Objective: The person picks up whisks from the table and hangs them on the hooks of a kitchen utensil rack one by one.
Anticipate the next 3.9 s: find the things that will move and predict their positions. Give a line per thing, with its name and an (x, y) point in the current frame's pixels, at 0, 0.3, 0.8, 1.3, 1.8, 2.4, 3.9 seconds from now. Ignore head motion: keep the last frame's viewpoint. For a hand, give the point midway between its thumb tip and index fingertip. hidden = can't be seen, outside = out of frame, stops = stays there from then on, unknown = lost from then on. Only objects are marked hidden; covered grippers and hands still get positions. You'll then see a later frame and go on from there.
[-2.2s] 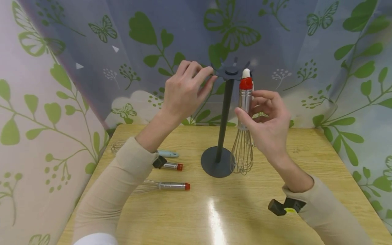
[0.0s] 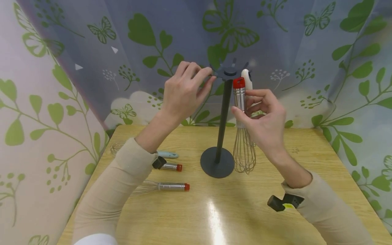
steel whisk with red cap: (242, 122) (240, 121) (237, 119) (235, 118) (234, 116) (233, 116) (229, 114)
right hand: (237, 102) (235, 102) (234, 102) (233, 102) (233, 102) (233, 104) (252, 84)

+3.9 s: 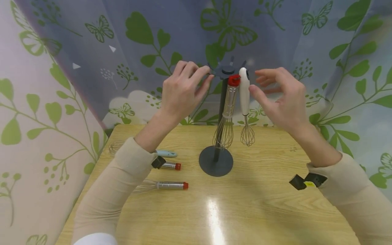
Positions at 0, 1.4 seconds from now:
right hand: (250, 83) (243, 70)

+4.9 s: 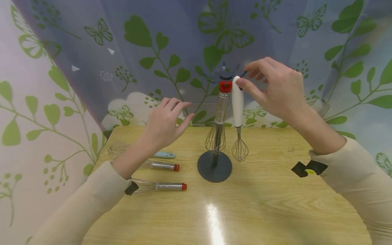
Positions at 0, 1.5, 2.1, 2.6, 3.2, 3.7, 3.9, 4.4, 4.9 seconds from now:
left hand: (193, 110) (180, 152) (181, 168) (179, 177) (176, 182) stops

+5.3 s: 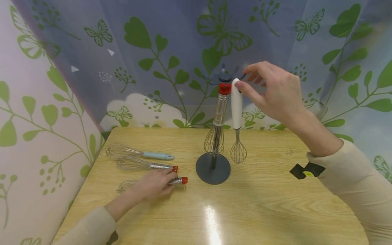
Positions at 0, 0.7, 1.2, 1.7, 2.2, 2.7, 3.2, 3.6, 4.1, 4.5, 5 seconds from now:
steel whisk with red cap: (154, 184) (157, 181) (161, 178) (165, 173) (172, 168) (179, 164) (183, 158) (187, 155) (190, 152) (192, 147) (192, 142)
left hand: (176, 179) (177, 173) (179, 169) (180, 163) (186, 159) (190, 153) (193, 146) (195, 140) (199, 137) (200, 132) (200, 127)

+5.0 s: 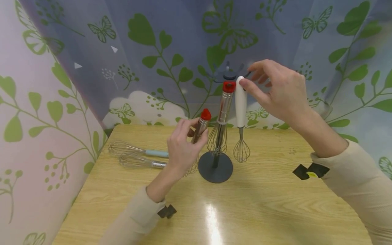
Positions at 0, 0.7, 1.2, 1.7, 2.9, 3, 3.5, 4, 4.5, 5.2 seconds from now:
steel whisk with red cap: (195, 141) (198, 135) (199, 130) (197, 124) (192, 115) (192, 115) (192, 115) (193, 115) (196, 115) (201, 114)
left hand: (203, 126) (206, 119) (207, 113) (205, 107) (204, 97) (205, 97) (204, 97) (205, 97) (208, 98) (211, 98)

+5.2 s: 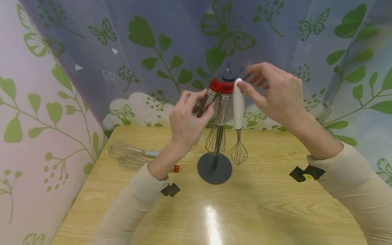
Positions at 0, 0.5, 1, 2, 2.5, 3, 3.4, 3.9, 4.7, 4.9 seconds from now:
steel whisk with red cap: (200, 115) (201, 116) (204, 116) (208, 117) stops
left hand: (209, 99) (210, 100) (211, 100) (213, 102) (212, 103) (212, 103) (209, 106) (207, 111) (198, 126) (196, 132)

